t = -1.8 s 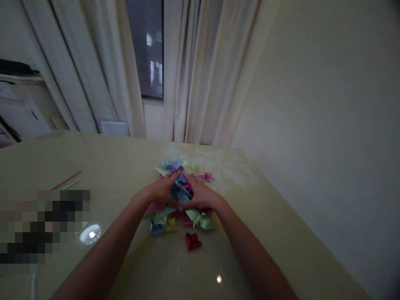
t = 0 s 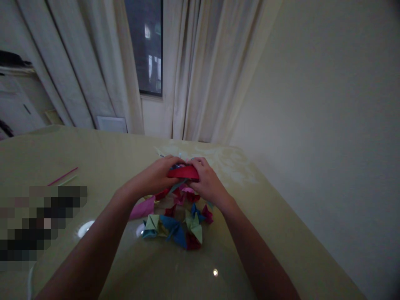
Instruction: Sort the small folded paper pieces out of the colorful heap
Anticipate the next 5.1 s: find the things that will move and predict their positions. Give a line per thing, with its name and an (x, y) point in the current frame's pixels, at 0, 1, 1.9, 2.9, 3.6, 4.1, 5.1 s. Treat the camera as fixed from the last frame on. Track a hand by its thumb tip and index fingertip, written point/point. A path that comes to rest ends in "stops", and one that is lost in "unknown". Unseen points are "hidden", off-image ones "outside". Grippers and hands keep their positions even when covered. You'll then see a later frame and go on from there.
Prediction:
heap of colorful origami: (181, 200) (181, 198) (183, 197) (183, 192) (187, 195) (176, 199) (154, 195)
left hand: (178, 177)/(186, 167) (168, 217)/(180, 180) (175, 205)/(176, 178) (167, 195)/(162, 178) (173, 224)/(167, 187) (172, 220)/(170, 189) (191, 241)/(188, 225)
right hand: (187, 181)/(183, 165) (188, 236)/(177, 186) (188, 199)/(187, 170) (193, 184)/(191, 163) (177, 155)/(181, 153) (200, 156)/(199, 156) (172, 164)/(172, 170)

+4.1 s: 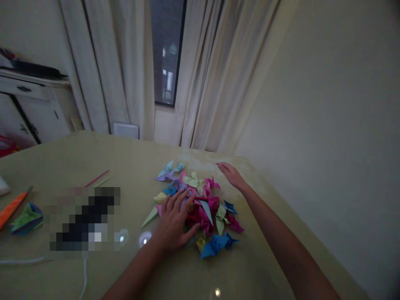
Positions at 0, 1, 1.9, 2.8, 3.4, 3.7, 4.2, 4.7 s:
heap of colorful origami: (195, 204) (173, 200) (161, 201) (155, 206) (152, 206) (148, 208) stops
light green paper pinwheel: hidden hidden hidden (194, 203) (194, 203) (202, 210) (216, 189) (215, 177)
left hand: (196, 223)/(195, 194) (215, 242)/(212, 228) (206, 226)/(207, 217) (177, 215)/(181, 210) (188, 223)/(192, 220) (190, 225)/(195, 223) (192, 225)/(195, 222) (184, 214)/(184, 202)
right hand: (218, 165)/(214, 165) (191, 171)/(189, 177) (177, 163)/(178, 162) (207, 203)/(202, 193) (206, 233)/(203, 218) (209, 225)/(212, 223) (233, 198)/(235, 202) (225, 180)/(226, 179)

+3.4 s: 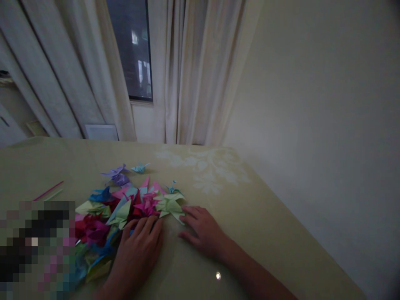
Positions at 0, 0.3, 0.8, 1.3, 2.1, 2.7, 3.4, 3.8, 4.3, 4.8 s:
heap of colorful origami: (114, 217) (106, 223) stops
light green paper pinwheel: (170, 205) (179, 210) (192, 186) (195, 172) stops
small light blue origami: (173, 188) (173, 188) (173, 188) (173, 188) (175, 189) (206, 192) (207, 208) (208, 208) (221, 204) (224, 204)
small magenta origami: hidden hidden hidden hidden (159, 211) (159, 211) (165, 216) (179, 227) (216, 206) (222, 204)
left hand: (157, 230)/(163, 224) (159, 231)/(167, 228) (162, 231)/(168, 227) (152, 220)/(153, 206) (151, 221)/(157, 214) (153, 223)/(159, 215) (162, 230)/(167, 223) (164, 235)/(176, 230) (206, 210)/(210, 211) (204, 209)/(205, 207)
right hand: (178, 238)/(177, 220) (184, 226)/(188, 224) (207, 195)/(211, 198) (204, 175)/(205, 174) (182, 190)/(179, 190) (213, 194)/(210, 194) (206, 207)/(205, 199) (207, 210)/(204, 205) (221, 202)/(219, 202) (224, 202)/(221, 198)

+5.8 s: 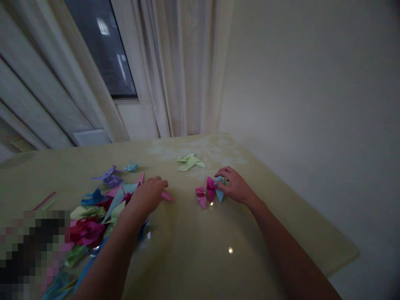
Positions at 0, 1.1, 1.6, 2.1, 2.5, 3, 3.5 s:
pink paper airplane: (165, 196) (171, 192) (160, 166) (172, 218) (178, 270) (163, 237) (173, 201)
left hand: (160, 196)/(168, 190) (166, 194)/(167, 193) (168, 156)/(166, 161) (183, 205)/(178, 220) (165, 207)/(171, 222) (149, 190)/(158, 212) (155, 191)/(165, 185)
right hand: (217, 183)/(214, 178) (199, 191)/(203, 172) (195, 195)/(197, 173) (211, 185)/(203, 175) (206, 189)/(194, 190) (172, 225)/(178, 223) (188, 198)/(185, 197)

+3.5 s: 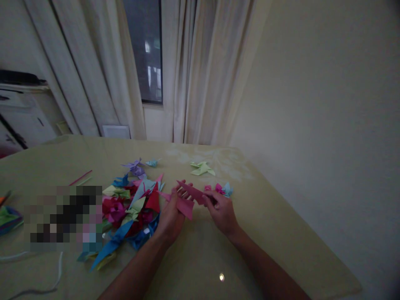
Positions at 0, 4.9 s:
pink paper airplane: (195, 193) (222, 247)
left hand: (177, 185)/(183, 182) (149, 230)/(150, 223)

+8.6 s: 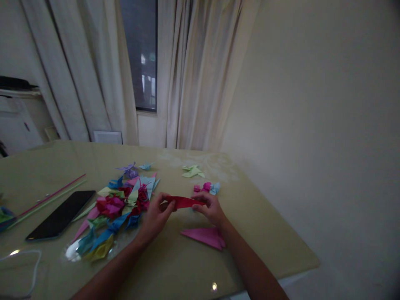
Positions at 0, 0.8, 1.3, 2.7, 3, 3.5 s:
red paper airplane: (182, 202) (205, 231) (207, 233) stops
light blue paper airplane: (146, 183) (146, 183) (146, 184) (203, 225) (206, 232) (208, 231)
light blue paper airplane: hidden hidden hidden (154, 188) (160, 191) (172, 191)
left hand: (177, 202)/(172, 202) (187, 216)/(187, 208) (159, 200)/(158, 197) (172, 205)/(172, 207) (152, 200)/(153, 200) (162, 196)/(163, 196)
right hand: (195, 203)/(192, 200) (189, 218)/(184, 208) (193, 231)/(195, 230) (200, 225)/(200, 219) (200, 231)/(205, 225) (200, 230)/(205, 224)

